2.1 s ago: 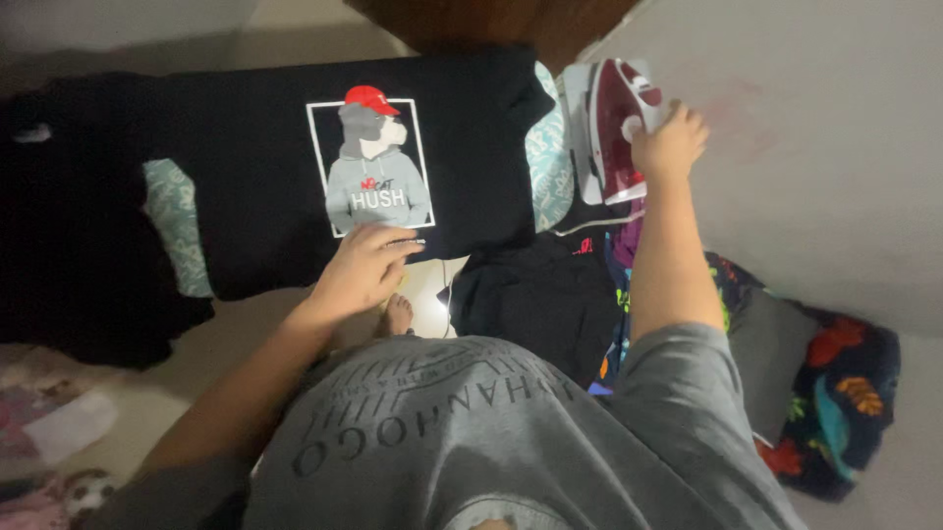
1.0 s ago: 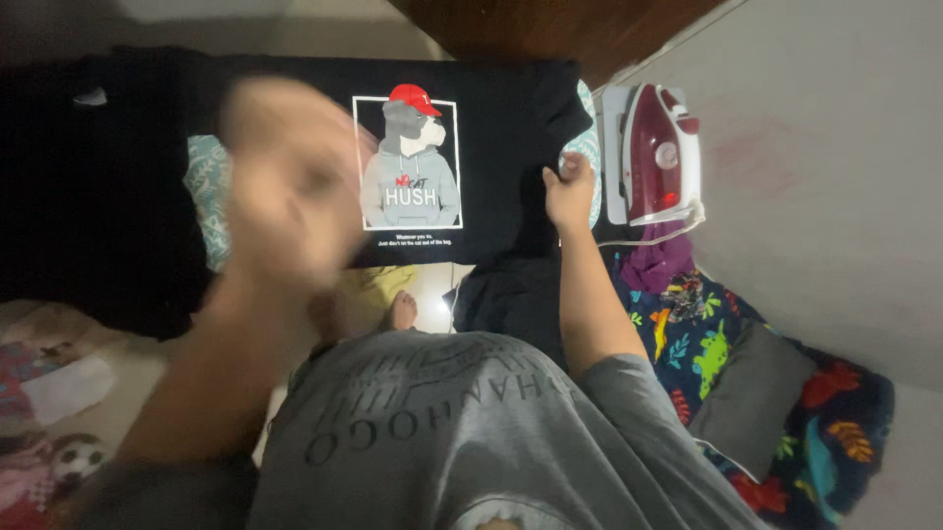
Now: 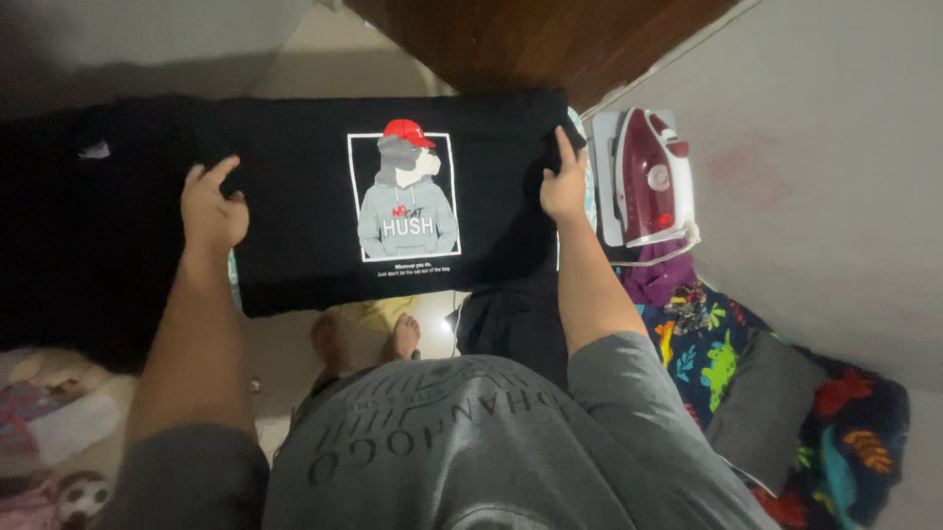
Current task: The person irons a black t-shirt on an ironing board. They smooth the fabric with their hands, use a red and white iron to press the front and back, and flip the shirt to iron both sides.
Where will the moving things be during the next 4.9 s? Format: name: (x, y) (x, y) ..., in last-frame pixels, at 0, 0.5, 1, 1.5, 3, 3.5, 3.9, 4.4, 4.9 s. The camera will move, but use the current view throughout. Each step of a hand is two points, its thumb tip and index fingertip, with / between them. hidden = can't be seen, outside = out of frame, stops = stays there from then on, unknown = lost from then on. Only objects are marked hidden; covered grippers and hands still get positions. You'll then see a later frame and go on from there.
black t-shirt with HUSH print: (390, 199) (392, 204) (389, 210) (384, 200) (364, 182) (375, 171) stops
red and white iron: (651, 177) (651, 177) (651, 177) (651, 177) (651, 177) (651, 177) (651, 163) (519, 186) (480, 164)
left hand: (235, 195)/(232, 157) (259, 266)/(233, 271) (243, 274)/(219, 283) (359, 254)/(356, 225) (531, 256)/(543, 211) (545, 253)/(552, 201) (491, 295)/(512, 246) (444, 254)/(447, 215) (426, 234)/(419, 189)
right hand: (548, 170)/(563, 129) (550, 241)/(562, 244) (549, 247)/(561, 244) (524, 246)/(526, 234) (546, 190)/(554, 187) (657, 174)/(690, 153) (658, 173)/(677, 173) (523, 188)/(531, 168) (477, 154)/(483, 147)

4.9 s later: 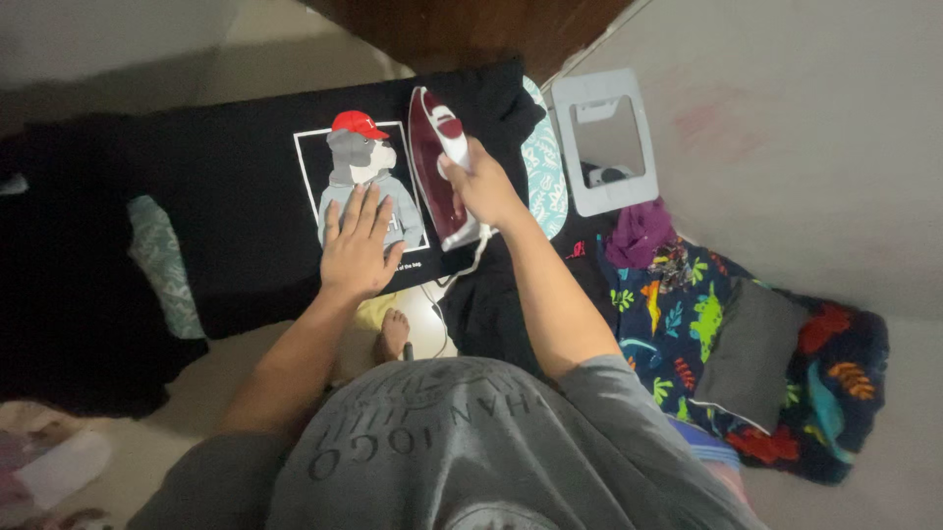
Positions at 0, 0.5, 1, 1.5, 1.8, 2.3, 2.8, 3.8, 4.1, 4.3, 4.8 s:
red and white iron: (446, 169) (451, 182) (509, 211) (509, 215) (463, 206) (479, 222) (522, 210) (295, 221) (273, 196) (258, 264) (250, 288)
left hand: (403, 246)/(388, 200) (400, 244)/(384, 198) (400, 243)/(383, 198) (400, 244)/(383, 198) (399, 242)/(381, 196) (398, 241)/(381, 195) (388, 257)/(373, 211) (206, 189)/(193, 161) (204, 190)/(196, 166) (199, 189)/(191, 164) (192, 195)/(195, 172)
right hand: (442, 159)/(448, 150) (448, 172)/(460, 168) (511, 201)/(525, 193) (516, 217)/(518, 206) (459, 200)/(471, 203) (477, 221)/(489, 217) (526, 201)/(534, 202) (296, 227)/(302, 191) (273, 192)/(275, 156) (269, 281)/(270, 232) (247, 295)/(253, 250)

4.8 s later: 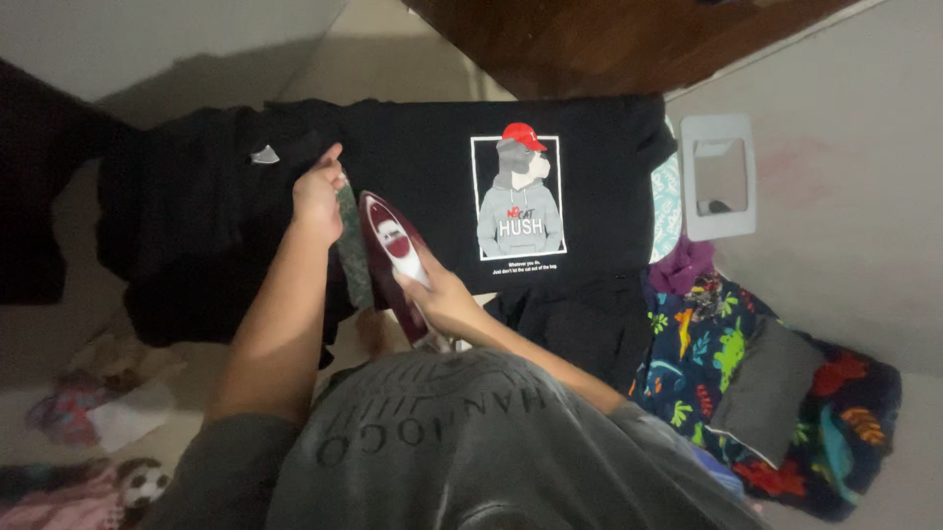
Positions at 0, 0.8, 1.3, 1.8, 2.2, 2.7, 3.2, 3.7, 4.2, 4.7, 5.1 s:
black t-shirt with HUSH print: (504, 197) (504, 197) (504, 197) (504, 197) (504, 197) (504, 197) (504, 197) (504, 197) (504, 197) (504, 197) (491, 215)
red and white iron: (401, 268) (421, 224) (447, 254) (442, 203) (396, 214) (404, 274) (676, 201) (754, 188) (744, 191) (741, 183) (741, 183)
left hand: (336, 172)/(339, 151) (359, 202)/(332, 148) (360, 205)/(331, 150) (352, 206)/(331, 149) (341, 196)/(325, 154) (326, 185)/(321, 149) (440, 217)/(412, 172) (445, 223)/(407, 177) (444, 225)/(407, 180) (329, 224)/(269, 213) (317, 188)/(283, 197)
right hand: (400, 274)/(407, 233) (421, 232)/(435, 192) (449, 261)/(457, 230) (441, 202)/(452, 168) (392, 210)/(407, 174) (407, 288)/(410, 251) (677, 238)/(689, 211) (771, 195)/(770, 188) (762, 195)/(762, 194) (653, 185)/(668, 172) (642, 149)/(644, 154)

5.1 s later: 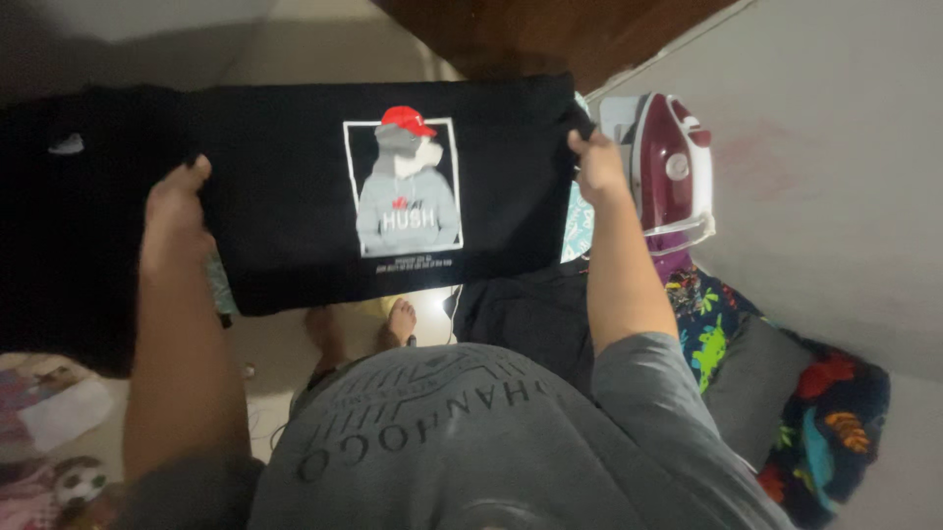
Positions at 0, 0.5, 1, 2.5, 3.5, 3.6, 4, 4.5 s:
black t-shirt with HUSH print: (390, 191) (406, 148) (397, 178) (384, 156) stops
red and white iron: (672, 168) (672, 168) (672, 168) (672, 168) (485, 203) (482, 182) (490, 157) (515, 119)
left hand: (206, 160)/(179, 172) (170, 35)/(153, 38) (239, 126)/(222, 116) (382, 221)/(365, 174) (426, 208)/(413, 152) stops
right hand: (573, 133)/(576, 138) (621, 44)/(640, 40) (561, 140)/(568, 152) (696, 171)/(739, 147) (492, 193)/(491, 197) (487, 172)/(486, 179) (501, 148)/(498, 157) (523, 102)/(523, 121)

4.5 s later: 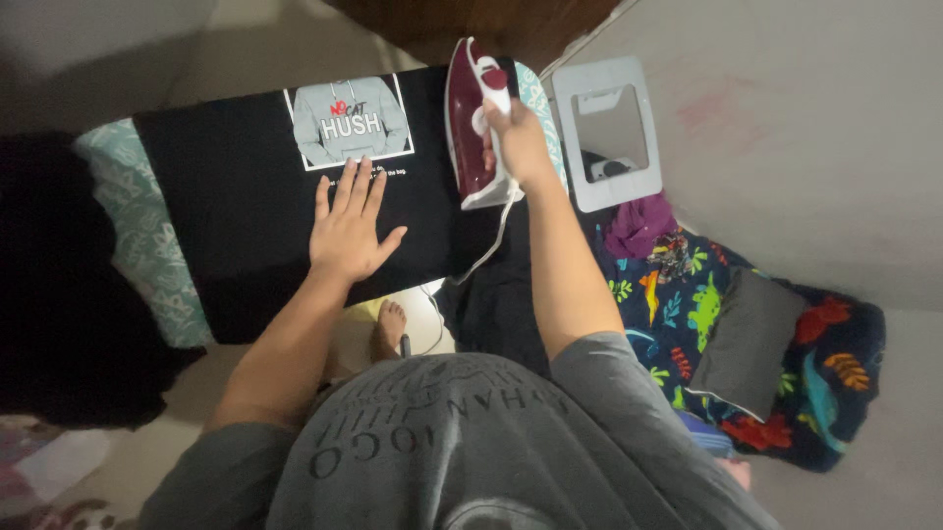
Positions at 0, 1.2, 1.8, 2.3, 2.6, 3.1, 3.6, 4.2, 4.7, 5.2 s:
red and white iron: (480, 125) (519, 204) (485, 188) (459, 199) (406, 206) (358, 234) (332, 145) (298, 149) (299, 190) (312, 225)
left hand: (402, 230)/(379, 174) (401, 228)/(376, 171) (400, 227)/(375, 170) (377, 241)/(339, 181) (334, 256)/(278, 199) (269, 207)/(260, 172) (258, 171)/(238, 112) (247, 177)/(230, 107) (234, 176)/(228, 108) (225, 174)/(226, 103)
right hand: (486, 108)/(489, 127) (533, 194)/(525, 203) (501, 187)/(507, 173) (493, 199)/(482, 185) (441, 210)/(433, 199) (350, 237)/(354, 236) (328, 117)/(328, 136) (286, 119)/(290, 134) (289, 178)/(295, 187) (308, 215)/(313, 225)

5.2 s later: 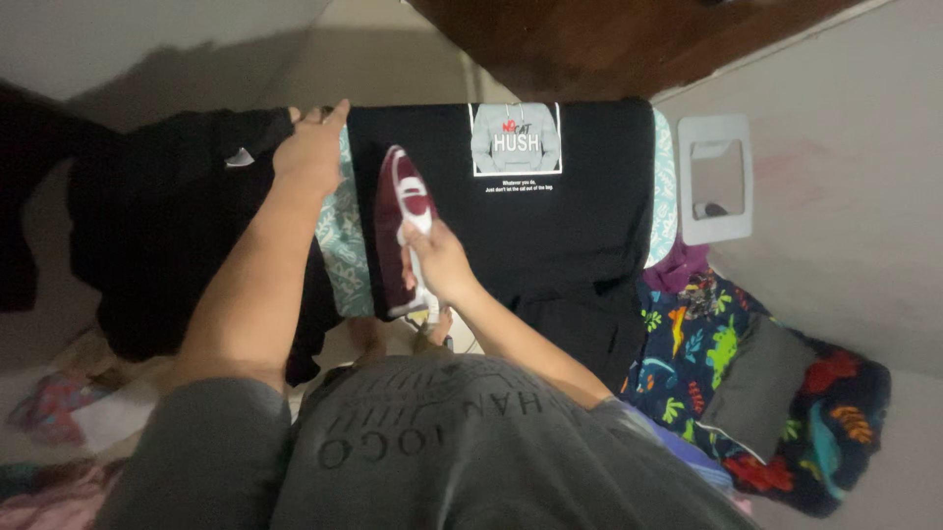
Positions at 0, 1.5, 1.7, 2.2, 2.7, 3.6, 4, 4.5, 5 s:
red and white iron: (407, 234) (400, 235) (398, 248) (422, 185) (507, 267) (576, 153) (607, 190) (525, 276) (427, 222)
left hand: (330, 173)/(344, 107) (328, 169)/(326, 104) (324, 172)/(332, 103) (318, 174)/(328, 106) (377, 158)/(345, 106) (440, 187)/(406, 136) (437, 189)/(403, 136) (430, 183)/(408, 136) (353, 186)/(327, 146)
right hand: (407, 225)/(407, 235) (397, 230)/(399, 243) (393, 244)/(398, 256) (415, 166)/(418, 178) (527, 259)/(520, 267) (586, 127)/(581, 144) (625, 169)/(611, 181) (532, 275)/(527, 280) (423, 221)/(421, 220)

